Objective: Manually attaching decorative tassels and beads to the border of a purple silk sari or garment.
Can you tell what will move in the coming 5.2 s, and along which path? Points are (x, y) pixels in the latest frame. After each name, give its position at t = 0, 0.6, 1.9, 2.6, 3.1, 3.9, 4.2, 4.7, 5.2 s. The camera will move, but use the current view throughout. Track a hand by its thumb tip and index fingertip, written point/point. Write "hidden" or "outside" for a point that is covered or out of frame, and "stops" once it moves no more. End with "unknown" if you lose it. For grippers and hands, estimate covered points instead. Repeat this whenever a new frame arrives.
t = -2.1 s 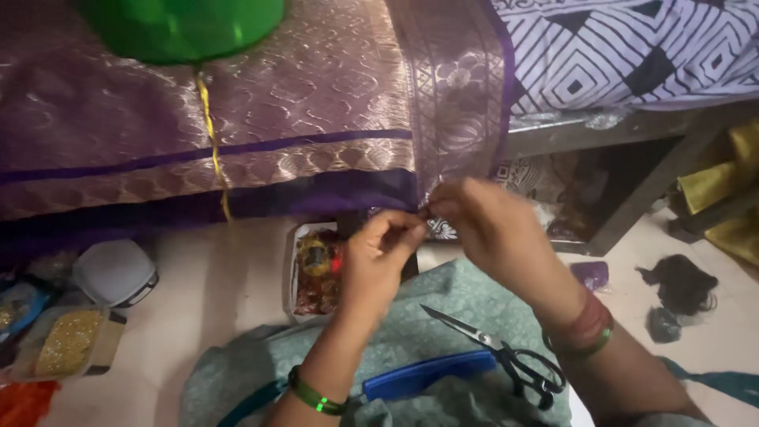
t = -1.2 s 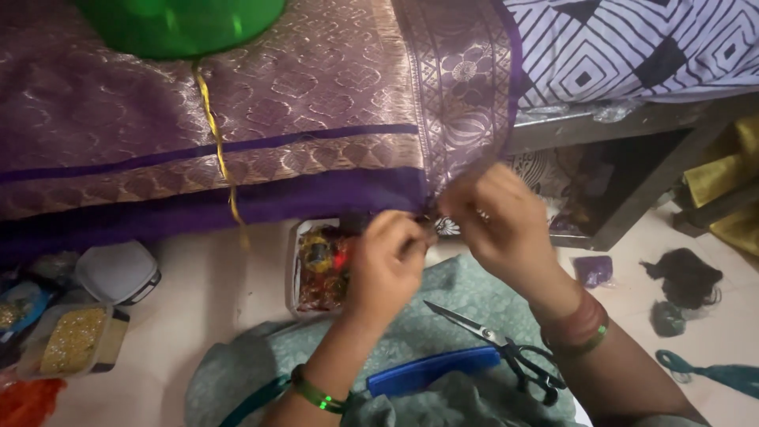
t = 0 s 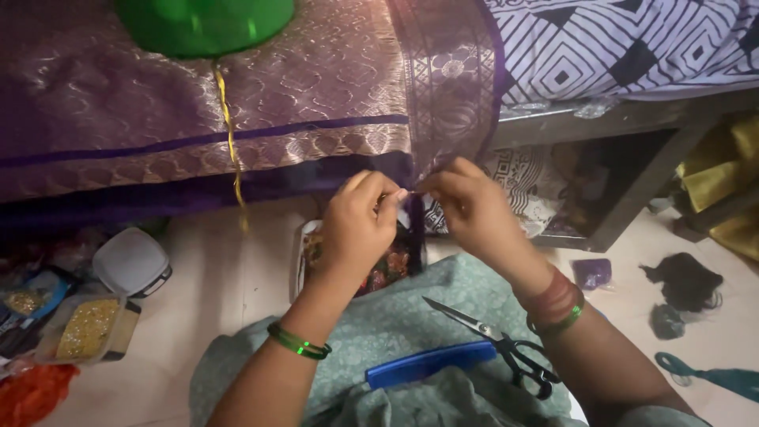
black-handled scissors: (497, 338) (497, 338) (497, 338) (497, 338) (488, 334) (545, 350) (510, 281) (498, 265) (540, 234)
purple thread bundle with needle: (415, 235) (415, 235) (409, 242) (409, 239) (409, 240) (408, 234) (406, 241) (400, 232) (404, 215)
left hand: (401, 191)/(392, 192) (423, 190)/(424, 188) (423, 203)/(418, 203) (410, 226)/(407, 223) (410, 220)/(405, 221) (402, 187)/(393, 193) (390, 204)/(383, 205) (379, 196)/(379, 200) (411, 175)/(416, 176)
right hand: (437, 195)/(422, 188) (436, 211)/(435, 201) (438, 199)/(433, 193) (433, 227)/(432, 224) (492, 372)/(495, 346) (577, 390)/(556, 369) (559, 333)/(557, 329) (524, 312)/(540, 307) (567, 284)/(569, 250)

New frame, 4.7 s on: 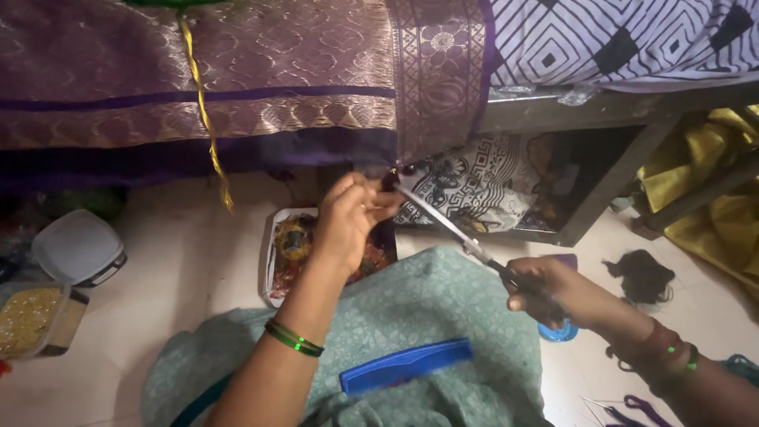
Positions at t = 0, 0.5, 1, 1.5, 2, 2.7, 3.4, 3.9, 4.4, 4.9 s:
black-handled scissors: (486, 259) (528, 227) (493, 196) (486, 196) (490, 222) (463, 318) (460, 268) stops
purple thread bundle with needle: (387, 225) (390, 209) (400, 231) (403, 229) (400, 242) (420, 241) (385, 228) (420, 215) (510, 179) (506, 193)
purple and gold silk sari: (251, 85) (251, 85) (251, 85) (251, 85) (251, 85) (251, 85) (251, 85) (251, 85) (251, 85) (287, 89)
left hand: (366, 188)/(366, 192) (398, 168)/(402, 170) (399, 192)/(400, 205) (400, 196)/(410, 199) (395, 220)/(402, 224) (419, 236)/(433, 242) (358, 269)/(356, 286) (424, 291)/(419, 301) (392, 208)/(391, 202) (398, 164)/(423, 168)
right hand: (505, 306)/(520, 301) (547, 279)/(549, 246) (534, 227)/(526, 210) (506, 244)/(504, 208) (509, 265)/(513, 242) (428, 316)/(422, 269) (426, 244)/(418, 231) (426, 266)/(424, 261) (566, 216)/(573, 208) (539, 238)/(536, 232)

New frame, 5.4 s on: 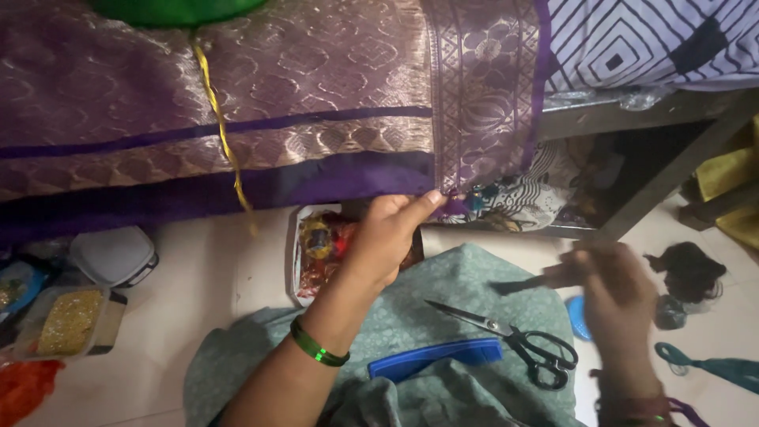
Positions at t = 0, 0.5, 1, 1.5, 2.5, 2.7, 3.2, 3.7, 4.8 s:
black-handled scissors: (508, 332) (508, 332) (504, 339) (531, 348) (543, 253) (533, 242) (543, 254) (541, 248) (521, 361)
purple thread bundle with needle: (528, 283) (532, 305) (523, 302) stops
purple and gold silk sari: (277, 107) (263, 107) (261, 106) (269, 111) (271, 116) (271, 116) (266, 115) (265, 114) (277, 113)
left hand: (435, 197)/(446, 209) (456, 200)/(456, 186) (445, 189)/(443, 176) (416, 184)/(425, 191) (417, 199)/(421, 204) (418, 198)/(421, 203) (411, 192)/(409, 198) (422, 200)/(422, 203) (413, 176)/(414, 195)
right hand: (578, 260)/(578, 251) (527, 302)/(521, 290) (522, 371)/(516, 340) (561, 382)/(548, 367) (567, 303)/(574, 275) (568, 289)/(577, 274) (575, 307)/(575, 276) (558, 298)/(564, 271) (554, 393)/(533, 364)

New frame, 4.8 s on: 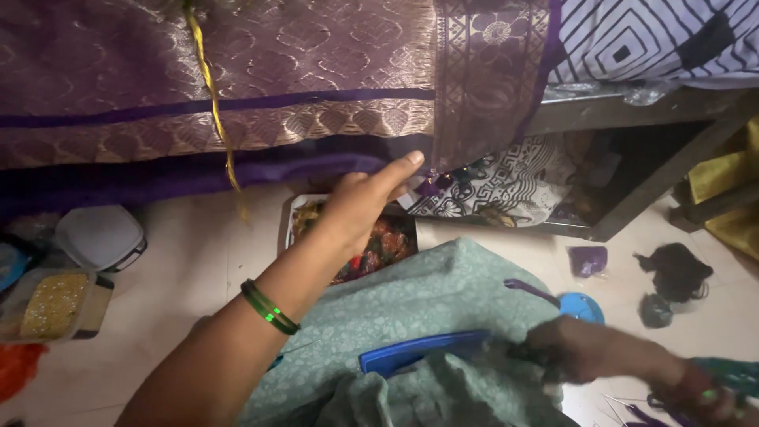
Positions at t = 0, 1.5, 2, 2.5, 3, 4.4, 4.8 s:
black-handled scissors: (517, 351) (458, 386) stops
purple thread bundle with needle: (531, 289) (428, 260) (443, 229) (470, 249) (401, 232) (410, 207) (376, 238)
purple and gold silk sari: (280, 90) (252, 84) (252, 84) (252, 84) (268, 90) (250, 90) (247, 87)
left hand: (418, 162)/(417, 182) (442, 280)/(431, 278) (422, 290)/(412, 241) (397, 275)/(392, 273) (400, 189)/(409, 191) (408, 190)/(416, 206) (406, 180)/(417, 197)
right hand: (548, 382)/(528, 354) (458, 234)/(460, 228) (482, 245)/(481, 233) (591, 181)/(593, 184) (437, 202)/(432, 208) (449, 201)/(459, 193) (418, 191)/(425, 184)

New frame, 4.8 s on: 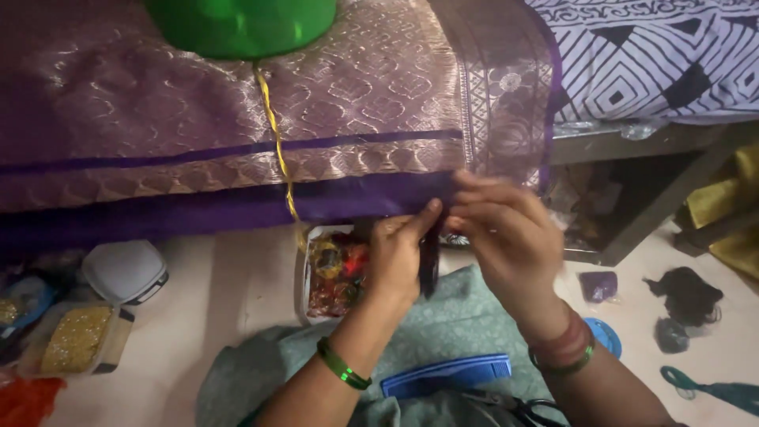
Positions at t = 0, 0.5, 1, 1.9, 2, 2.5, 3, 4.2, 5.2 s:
blue plastic comb: (446, 374) (446, 374) (446, 374) (446, 374) (446, 374) (446, 374) (446, 374) (437, 386) (504, 233)
purple thread bundle with needle: (429, 259) (440, 235) (434, 243) (529, 160) (531, 175) (433, 270) (424, 231) (434, 227) (426, 258)
left hand: (434, 207)/(445, 222) (435, 204)/(446, 228) (428, 198)/(444, 200) (435, 210)/(443, 226) (433, 220)/(436, 218) (434, 223)/(444, 220) (423, 224)/(429, 228) (443, 191)/(441, 202) (435, 198)/(434, 208)
right hand: (455, 217)/(463, 210) (478, 183)/(489, 179) (478, 183)/(486, 180) (695, 97)/(726, 84) (740, 114)/(714, 123) (469, 307)/(448, 316) (430, 199)/(413, 213) (479, 388)/(454, 368) (518, 245)/(501, 226)

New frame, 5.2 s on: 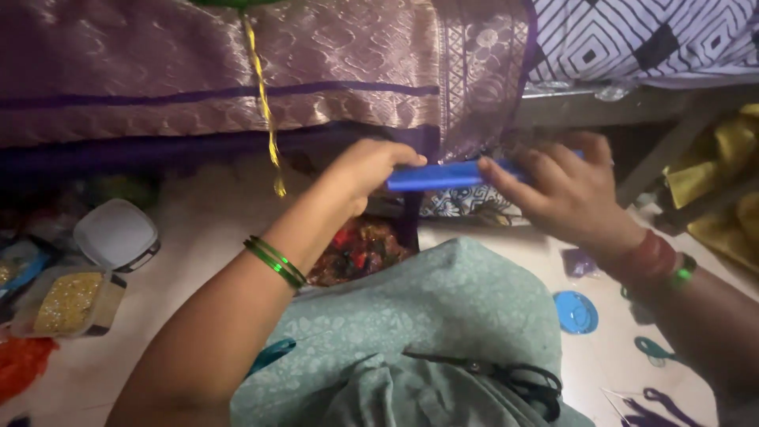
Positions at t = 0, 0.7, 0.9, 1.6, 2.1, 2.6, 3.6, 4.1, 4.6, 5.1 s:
blue plastic comb: (474, 173) (482, 173) (483, 207) (450, 316) stops
purple thread bundle with needle: (410, 216) (408, 227) (417, 193) (420, 192) (422, 201) (414, 210) (419, 202) (435, 209) (439, 214) (422, 228)
left hand: (419, 158)/(418, 169) (419, 162)/(421, 173) (418, 158)/(423, 171) (413, 190)/(426, 204) (429, 175)/(434, 183) (422, 193)/(416, 188) (425, 169)/(424, 181) (423, 167)/(431, 186) (421, 175)/(433, 195) (423, 181)/(436, 183)
right hand: (495, 198)/(477, 176) (496, 191)/(478, 168) (506, 205)/(466, 196) (439, 185)/(413, 180) (429, 203)/(426, 209) (428, 169)/(418, 174) (431, 193)/(419, 200) (444, 224)/(433, 238) (454, 224)/(437, 237) (428, 246)/(417, 261)

